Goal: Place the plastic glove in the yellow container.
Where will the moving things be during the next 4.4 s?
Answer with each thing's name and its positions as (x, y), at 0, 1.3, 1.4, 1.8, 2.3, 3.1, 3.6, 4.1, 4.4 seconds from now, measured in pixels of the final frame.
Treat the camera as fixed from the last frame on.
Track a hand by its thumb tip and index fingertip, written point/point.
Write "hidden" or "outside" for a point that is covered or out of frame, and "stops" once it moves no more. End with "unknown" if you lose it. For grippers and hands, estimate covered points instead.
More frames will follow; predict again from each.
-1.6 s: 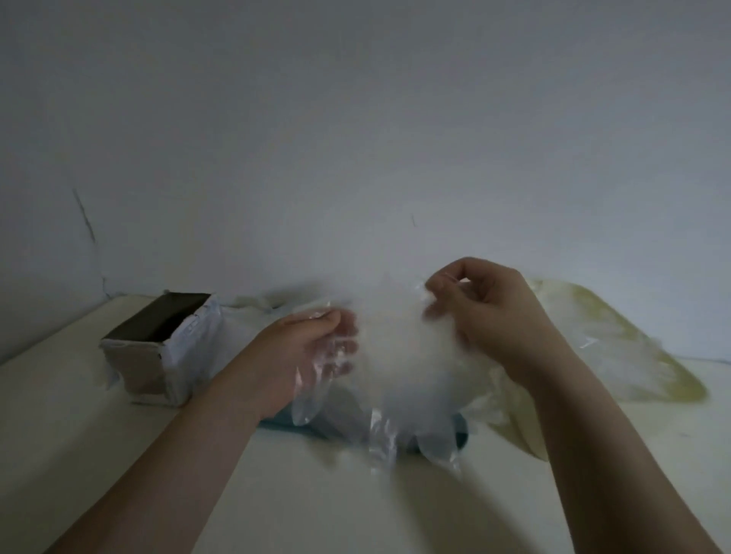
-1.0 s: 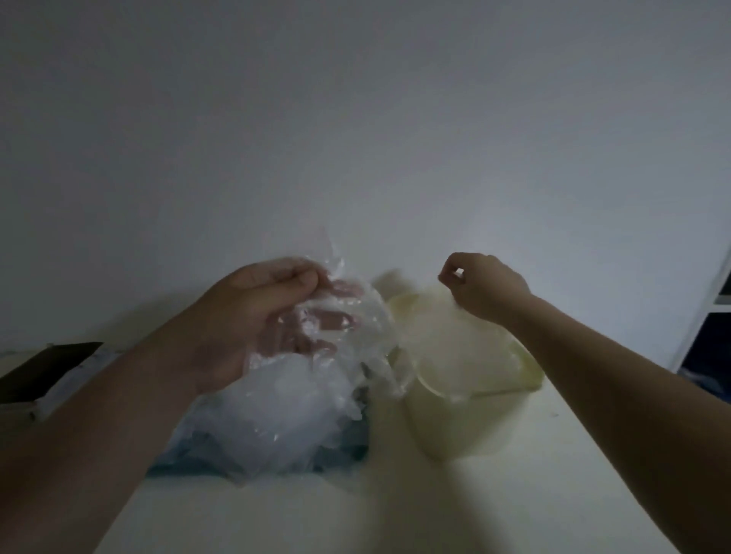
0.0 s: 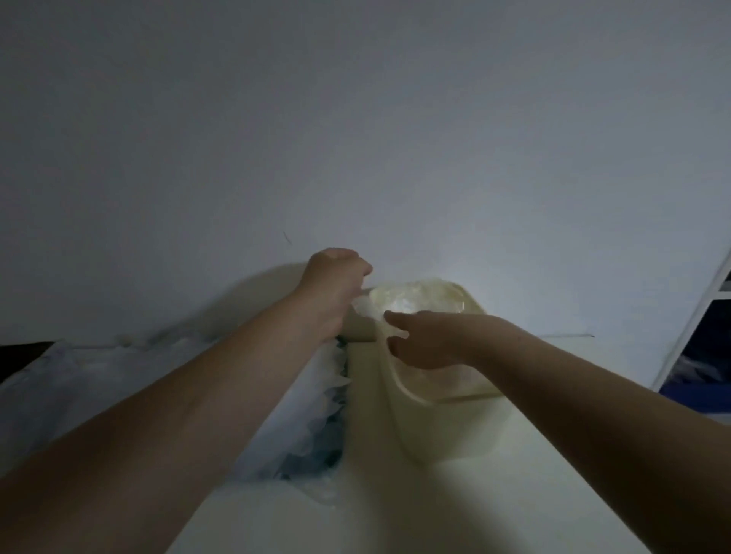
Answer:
clear plastic glove: hidden (188, 410) (195, 400) (239, 386) (191, 398) (250, 445) (211, 421) (235, 409) (242, 409)
clear plastic glove: hidden hidden hidden hidden hidden (229, 384) (169, 398) (170, 404) (178, 421)
left hand: (370, 276)/(367, 276) (219, 379)/(228, 392) (219, 361)/(238, 371) (199, 345)/(213, 348) (168, 342)/(164, 353) (219, 381)/(227, 378) (179, 362)/(180, 359) (123, 300)/(193, 329) (181, 346)/(213, 345)
right hand: (387, 339)/(386, 309) (202, 398)/(218, 316) (215, 380)/(223, 341) (252, 334)/(259, 331) (264, 300)/(264, 338) (239, 401)/(235, 411) (215, 366)/(210, 360) (235, 358)/(239, 371) (240, 357)/(236, 368)

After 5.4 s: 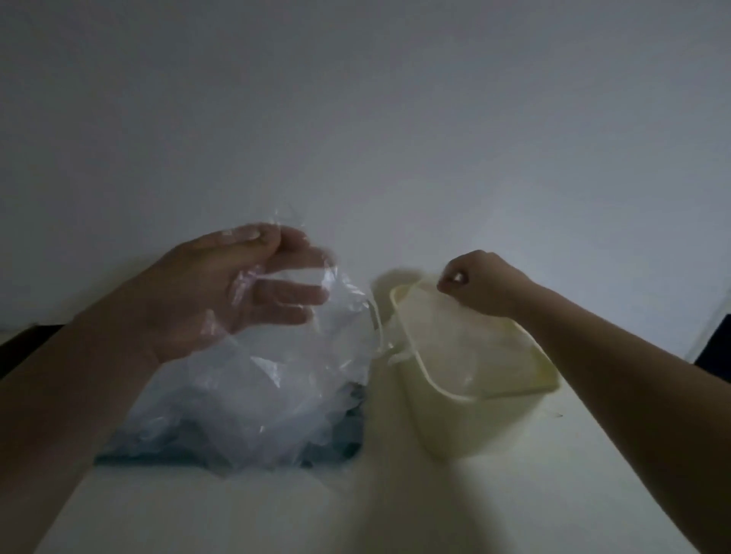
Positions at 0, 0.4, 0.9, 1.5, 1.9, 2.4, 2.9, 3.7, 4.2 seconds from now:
clear plastic glove: (291, 331) (458, 322) (445, 339) hidden hidden hidden hidden hidden hidden
clear plastic glove: hidden hidden hidden (295, 391) (255, 374) (274, 366) (329, 352) (275, 396) (280, 409)
clear plastic glove: hidden hidden hidden hidden hidden hidden (234, 385) (244, 362) (223, 397)
left hand: (278, 239)/(305, 249) (435, 278)/(446, 270) (391, 267)/(385, 248) (266, 399)/(265, 405) (249, 352)/(247, 366) (257, 328)/(266, 343) (213, 325)/(214, 336) (235, 333)/(224, 351) (201, 303)/(242, 338)
right hand: (441, 285)/(442, 290) (493, 248)/(492, 227) (409, 354)/(404, 323) (387, 313)/(376, 302) (246, 383)/(261, 293) (271, 331)/(283, 347) (327, 298)/(335, 328) (249, 361)/(244, 360) (262, 372)/(264, 374)

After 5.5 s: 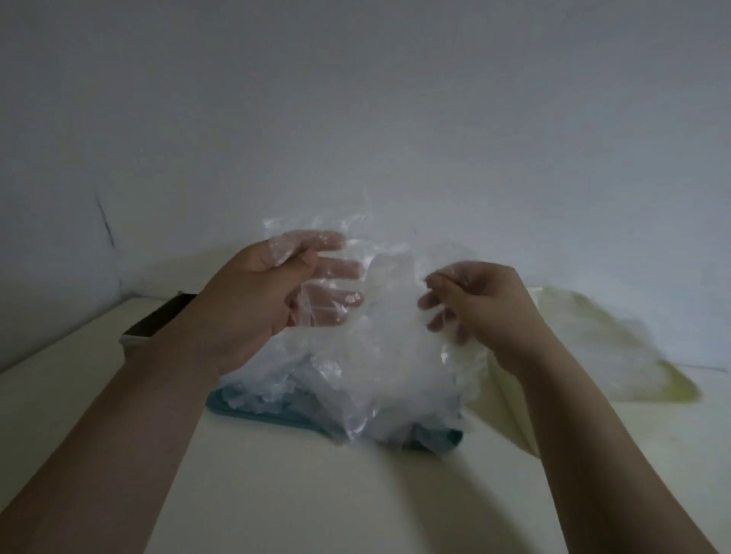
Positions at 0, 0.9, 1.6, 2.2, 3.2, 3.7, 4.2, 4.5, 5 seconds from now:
clear plastic glove: (434, 343) (603, 343) hidden hidden hidden hidden hidden hidden hidden
clear plastic glove: (340, 314) (554, 322) (552, 352) hidden hidden hidden hidden hidden hidden
clear plastic glove: hidden hidden hidden hidden (376, 383) (370, 356) (368, 362) (401, 388) (414, 453)
left hand: (314, 257)/(339, 250) (529, 269)/(543, 264) (476, 267)/(479, 259) (380, 352)/(378, 339) (339, 332)/(338, 305) (338, 313)/(337, 309) (352, 312)/(352, 316) (352, 350)/(369, 342) (357, 359)/(361, 362)
right hand: (435, 279)/(432, 292) (593, 284)/(591, 268) (513, 352)/(502, 331) (468, 306)/(447, 287) (393, 328)/(387, 337) (407, 311)/(406, 334) (405, 309)/(377, 329) (405, 339)/(397, 340) (400, 390)/(391, 391)

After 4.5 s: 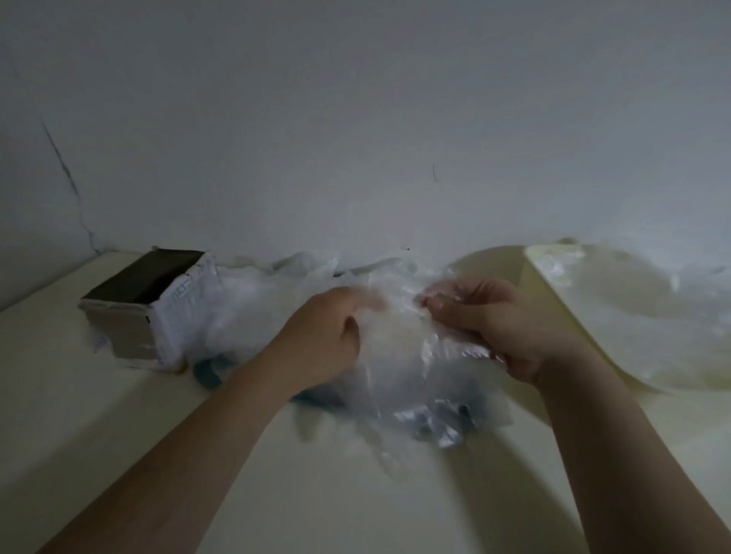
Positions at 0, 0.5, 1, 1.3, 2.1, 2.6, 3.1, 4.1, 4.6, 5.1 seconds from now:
clear plastic glove: (423, 366) (441, 445) (421, 383) (417, 390) (422, 357) (516, 272) (647, 308) hidden hidden hidden
clear plastic glove: hidden (379, 334) (365, 331) (373, 337) (314, 300) (396, 338) (640, 336) (561, 290) (633, 320) (589, 308)
left hand: (361, 316)/(380, 308) (367, 327)/(371, 331) (370, 283)/(360, 298) (369, 286)/(373, 284) (296, 220)/(310, 220) (425, 253)/(419, 263) (648, 245)/(640, 255) (558, 239)/(546, 226) (616, 305)/(594, 305) (475, 326)/(473, 311)
right hand: (429, 308)/(419, 308) (423, 369)/(413, 371) (418, 321)/(399, 314) (412, 315)/(398, 311) (447, 291)/(446, 308) (544, 182)/(531, 190) (635, 238)/(639, 255) (562, 323)/(544, 287) (634, 285)/(612, 258) (573, 337)/(548, 322)

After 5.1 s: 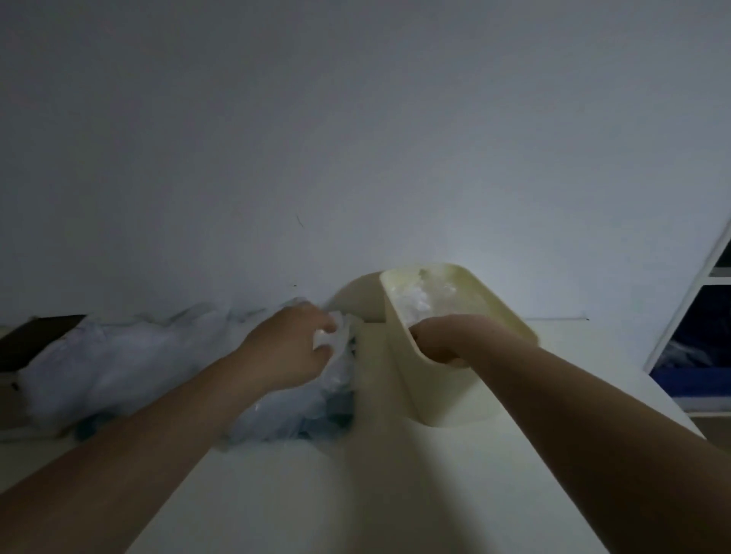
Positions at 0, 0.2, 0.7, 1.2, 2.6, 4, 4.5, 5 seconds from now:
clear plastic glove: hidden hidden (278, 373) (221, 346) (258, 370) (281, 405) (255, 390) (291, 368)
clear plastic glove: hidden hidden hidden hidden hidden (251, 342) (215, 369) (243, 375)
left hand: (331, 343)/(335, 331) (300, 376)/(300, 351) (268, 351)/(274, 357) (224, 325)/(238, 335) (210, 348)/(213, 353) (231, 318)/(232, 328) (236, 334)/(248, 347) (228, 308)/(255, 317)
right hand: (421, 340)/(411, 330) (396, 338)/(401, 329) (281, 306)/(276, 285) (260, 284)/(256, 301) (276, 301)/(267, 328) (257, 366)/(255, 375) (242, 346)/(242, 346) (282, 315)/(275, 321)

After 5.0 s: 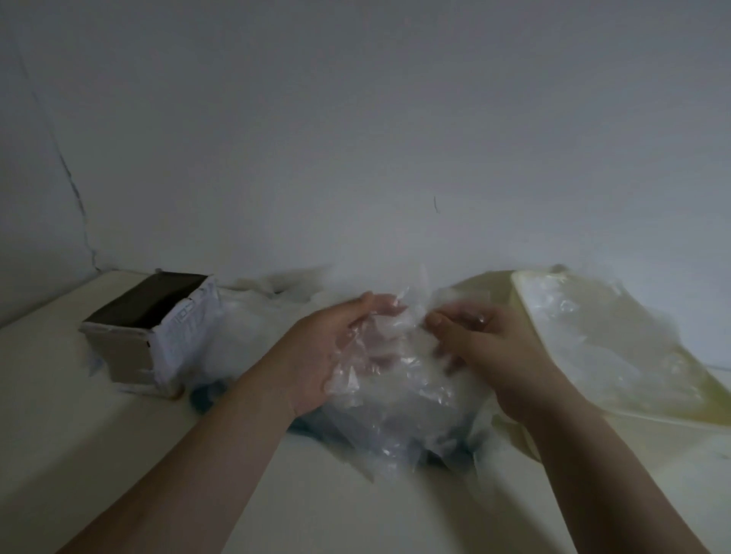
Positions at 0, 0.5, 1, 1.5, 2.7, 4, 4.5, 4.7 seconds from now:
clear plastic glove: (440, 383) (531, 304) (639, 337) hidden hidden hidden hidden hidden
clear plastic glove: (377, 377) (378, 321) (506, 288) (613, 342) hidden hidden hidden hidden
clear plastic glove: hidden hidden hidden hidden (414, 368) (397, 352) (355, 382) (394, 399)
left hand: (368, 297)/(392, 312) (388, 285)/(392, 282) (518, 236)/(539, 246) (591, 301)/(590, 288) (396, 372)/(395, 350) (338, 271)/(380, 284) (365, 323)/(369, 324) (380, 323)/(387, 329)
right hand: (431, 317)/(424, 323) (575, 244)/(555, 239) (616, 274)/(615, 284) (715, 241)/(713, 215) (497, 296)/(484, 300) (437, 298)/(426, 303) (436, 270)/(408, 285) (389, 322)/(383, 337)

